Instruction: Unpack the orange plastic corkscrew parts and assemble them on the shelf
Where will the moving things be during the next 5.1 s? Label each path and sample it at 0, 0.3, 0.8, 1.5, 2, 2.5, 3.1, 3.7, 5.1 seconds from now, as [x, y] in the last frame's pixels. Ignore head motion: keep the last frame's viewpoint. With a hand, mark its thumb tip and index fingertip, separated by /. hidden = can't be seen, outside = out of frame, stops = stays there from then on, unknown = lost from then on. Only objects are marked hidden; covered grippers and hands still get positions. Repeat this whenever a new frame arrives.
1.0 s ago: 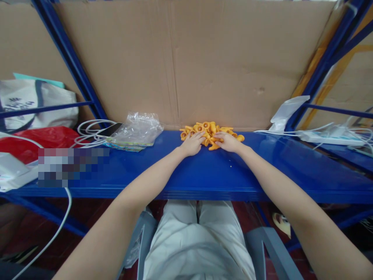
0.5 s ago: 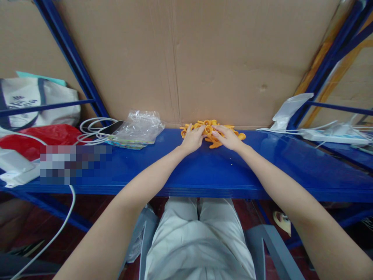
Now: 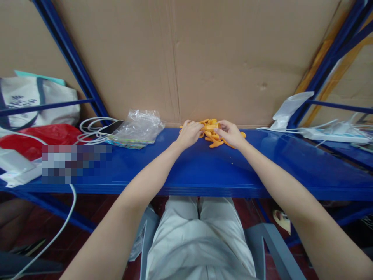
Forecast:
orange T-handle corkscrew: [198, 126] [201, 124] [200, 125] [191, 126] [176, 121] [173, 130] [174, 132] [169, 129] [168, 128]
orange corkscrew sleeve: [211, 128] [211, 126] [210, 129] [211, 129] [238, 120] [236, 126] stops
left hand: [201, 131]/[203, 131] [200, 129]/[204, 127] [197, 131]/[202, 130] [199, 132]/[202, 131] [180, 125]/[186, 125] [171, 135]/[176, 134] [178, 141]/[177, 135] [170, 135]/[168, 132] [163, 131]/[165, 129]
right hand: [211, 129]/[215, 129] [214, 125]/[215, 128] [212, 127]/[213, 130] [215, 133]/[212, 125] [235, 125]/[236, 119] [231, 129]/[233, 127] stops

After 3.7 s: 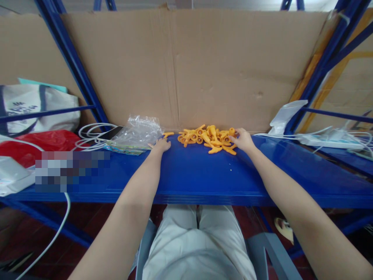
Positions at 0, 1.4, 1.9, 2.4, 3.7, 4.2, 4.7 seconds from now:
orange T-handle corkscrew: [168, 135] [167, 134] [165, 133] [165, 133] hidden [163, 133] [161, 133]
orange corkscrew sleeve: [233, 132] [232, 132] [232, 132] [232, 131] [243, 125] [239, 129] [236, 131]
left hand: [169, 141]/[167, 138] [162, 137]/[164, 135] [161, 137]/[160, 138] [159, 137]/[158, 138] [168, 132]/[169, 131] [170, 137]/[172, 133] [171, 137]/[174, 134]
right hand: [228, 136]/[229, 134] [228, 136]/[229, 134] [227, 137]/[228, 135] [227, 136]/[228, 134] [238, 129]/[239, 129] unknown

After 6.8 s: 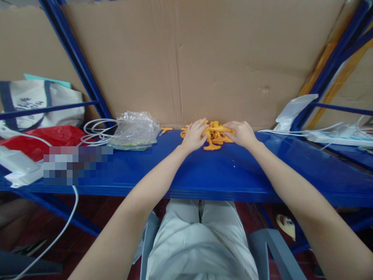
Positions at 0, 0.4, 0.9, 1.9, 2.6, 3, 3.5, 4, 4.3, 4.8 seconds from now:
orange T-handle corkscrew: hidden [204, 130] [197, 127] [205, 125] [204, 129] stops
left hand: [206, 134]/[209, 127] [201, 133]/[203, 130] [197, 130]/[201, 125] [202, 132]/[208, 122] [203, 134]/[208, 120] [204, 134]/[205, 122] [205, 137]/[203, 127] [202, 131]/[208, 119] stops
right hand: [224, 132]/[220, 127] [215, 135]/[214, 130] [216, 132]/[216, 130] [211, 135]/[213, 136] [213, 135]/[212, 133] [215, 135]/[215, 133] [214, 135]/[213, 133] [214, 134]/[212, 130] [215, 133]/[213, 131] [218, 133]/[215, 129]

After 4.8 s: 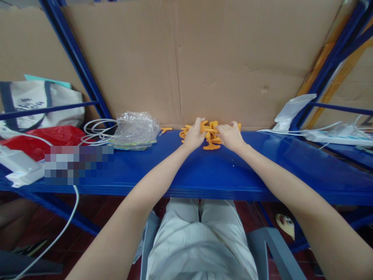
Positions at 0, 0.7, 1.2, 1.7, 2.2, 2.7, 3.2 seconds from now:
orange T-handle corkscrew: [203, 129] [203, 134] [205, 135] [208, 140] [210, 143] [208, 143] [206, 138]
orange corkscrew sleeve: [214, 131] [217, 131] [219, 128] [221, 126] [221, 126] [221, 126] [252, 119]
left hand: [203, 132]/[206, 119] [209, 138]/[202, 130] [212, 136]/[208, 134] [213, 136]/[210, 138] [215, 140]/[214, 143] [212, 139]/[213, 143] [205, 134]/[210, 137]
right hand: [217, 132]/[214, 129] [221, 131]/[215, 131] [223, 129]/[216, 130] [224, 127]/[217, 128] [224, 128]/[217, 128] [224, 127]/[215, 127] [247, 121]/[249, 118]

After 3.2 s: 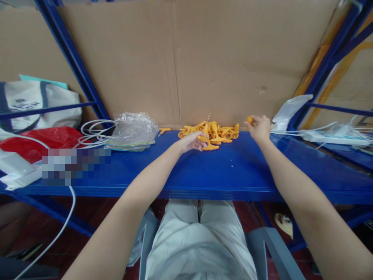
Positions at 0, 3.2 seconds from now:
orange T-handle corkscrew: [205, 139] [182, 124]
orange corkscrew sleeve: [251, 120] [242, 129]
left hand: [204, 135]/[208, 138] [186, 125]/[182, 118]
right hand: [246, 121]/[248, 119] [239, 141]/[237, 141]

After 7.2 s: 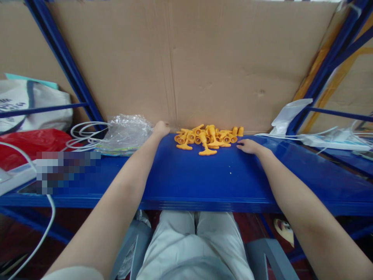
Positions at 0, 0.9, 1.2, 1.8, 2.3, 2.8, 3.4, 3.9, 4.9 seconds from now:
orange T-handle corkscrew: [207, 152] [195, 134] [189, 127] [193, 131] [202, 136] [201, 139] [200, 139] [192, 133] [196, 129]
orange corkscrew sleeve: [204, 139] [204, 129] [208, 134] [210, 136] [211, 135] [206, 140] [222, 132] [244, 136] [239, 135]
right hand: [236, 145]/[234, 143] [218, 142]/[213, 142] [215, 127]/[212, 131] [210, 128]/[214, 139] [214, 138]/[208, 133] [208, 142]/[202, 139] [223, 134]/[218, 130] [241, 138]/[243, 134] [234, 141]/[234, 139]

